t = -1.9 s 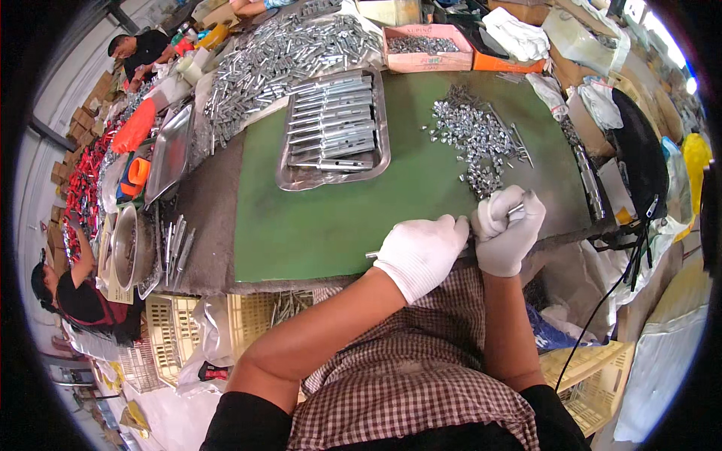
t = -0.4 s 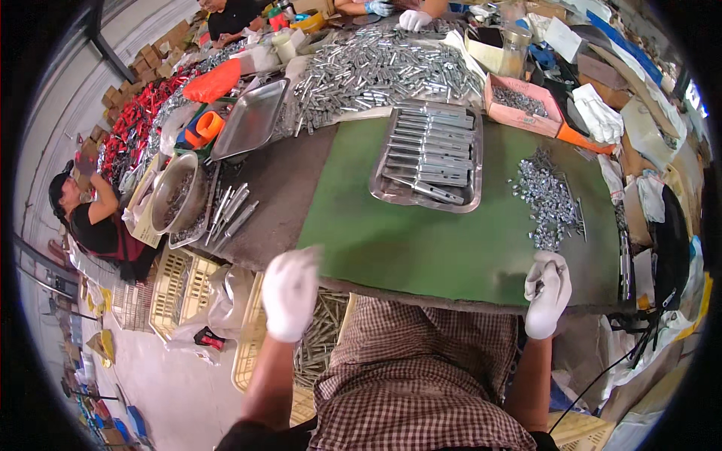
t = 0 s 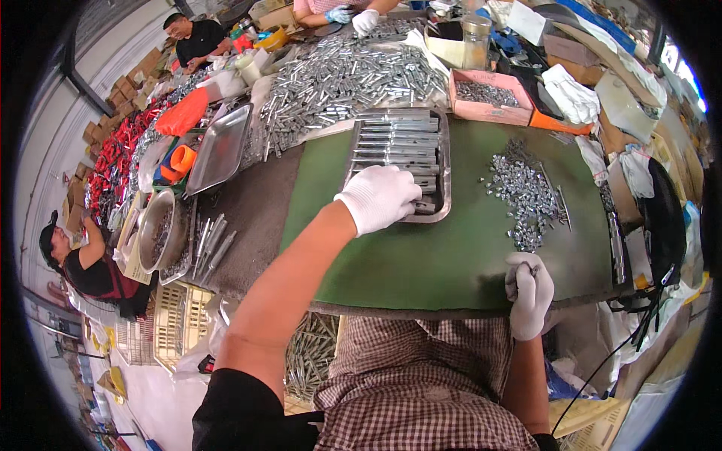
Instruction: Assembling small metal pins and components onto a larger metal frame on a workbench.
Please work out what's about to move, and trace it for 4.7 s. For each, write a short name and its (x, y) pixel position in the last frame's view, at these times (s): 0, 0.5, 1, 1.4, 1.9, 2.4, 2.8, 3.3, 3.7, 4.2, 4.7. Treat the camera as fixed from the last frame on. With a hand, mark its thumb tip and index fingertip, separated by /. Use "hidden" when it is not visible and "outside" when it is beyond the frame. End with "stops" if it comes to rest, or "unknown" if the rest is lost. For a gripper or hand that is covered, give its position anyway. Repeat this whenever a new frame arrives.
long silver metal rod assembly: (404, 203) (403, 191) (449, 277) (454, 276) (461, 280) (453, 293) stops
small metal hand tool: (521, 282) (517, 281) (513, 280) (519, 281) (522, 278) (559, 240) (548, 185) (519, 294) (540, 264) (521, 296) (523, 285)
left hand: (406, 204)/(407, 197) (412, 193)/(414, 176) (460, 294)/(471, 267) (463, 289)/(477, 253) (469, 288)/(487, 276) (473, 294)/(483, 285) (479, 294)/(487, 286) (482, 295)/(490, 285) (483, 293)/(488, 284) (483, 294)/(489, 284) (476, 296)/(493, 278)
right hand: (522, 266)/(510, 261) (526, 274)/(512, 257) (501, 278)/(489, 278) (503, 283)/(500, 279) (509, 283)/(505, 282) (554, 240)/(553, 232) (544, 190)/(544, 188) (503, 291)/(506, 284) (529, 259)/(533, 255) (507, 290)/(512, 284) (509, 287)/(515, 276)

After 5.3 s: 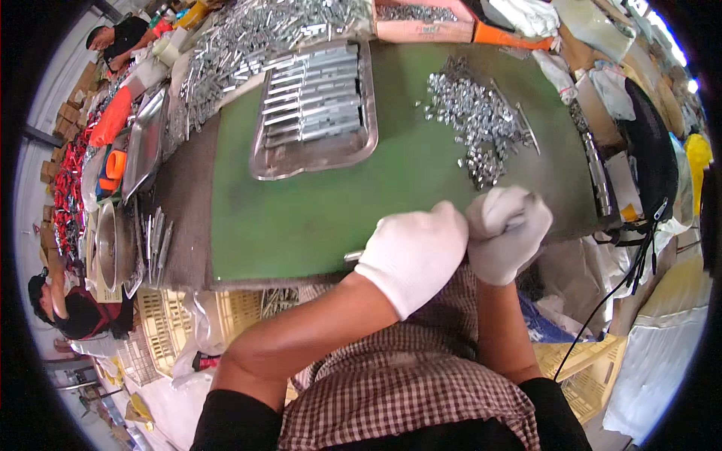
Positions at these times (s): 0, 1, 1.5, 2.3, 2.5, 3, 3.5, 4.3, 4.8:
long silver metal rod assembly: (316, 133) (316, 133) (328, 129) (402, 206) (396, 219) (399, 225) (404, 228) (412, 234) (434, 215)
small metal hand tool: (513, 221) (477, 206) (471, 211) (484, 216) (478, 222) (487, 220) (493, 223) (501, 192) (517, 194)
left hand: (443, 241)/(440, 232) (318, 184)/(317, 161) (344, 121)/(337, 105) (416, 225)/(422, 203) (416, 238)/(421, 208) (415, 237)/(437, 201) (422, 235)/(444, 219) (438, 236)/(450, 220) (464, 220)/(474, 211)
right hand: (540, 191)/(499, 230) (461, 207)/(446, 198) (456, 212)/(445, 203) (471, 217)/(456, 198) (463, 220)/(454, 212) (466, 227)/(466, 215) (471, 227)/(469, 215) (492, 193)/(497, 183) (502, 195)/(504, 191)

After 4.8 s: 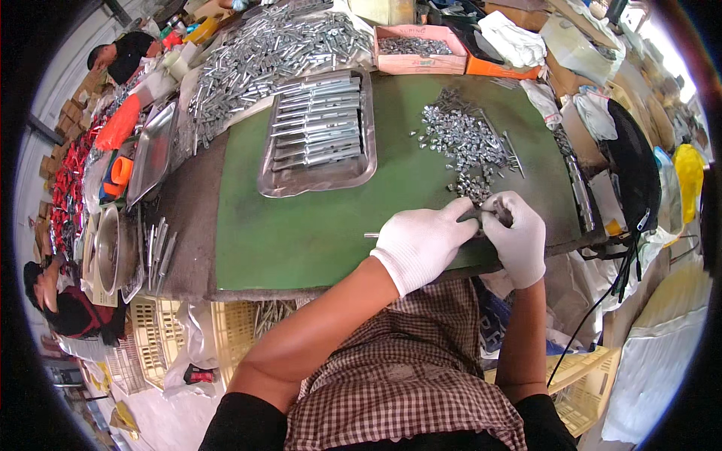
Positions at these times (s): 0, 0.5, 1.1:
small metal hand tool: (503, 213) (505, 233) (504, 200)
right hand: (490, 214)/(491, 211) (490, 237)/(493, 228) (497, 199)/(498, 193)

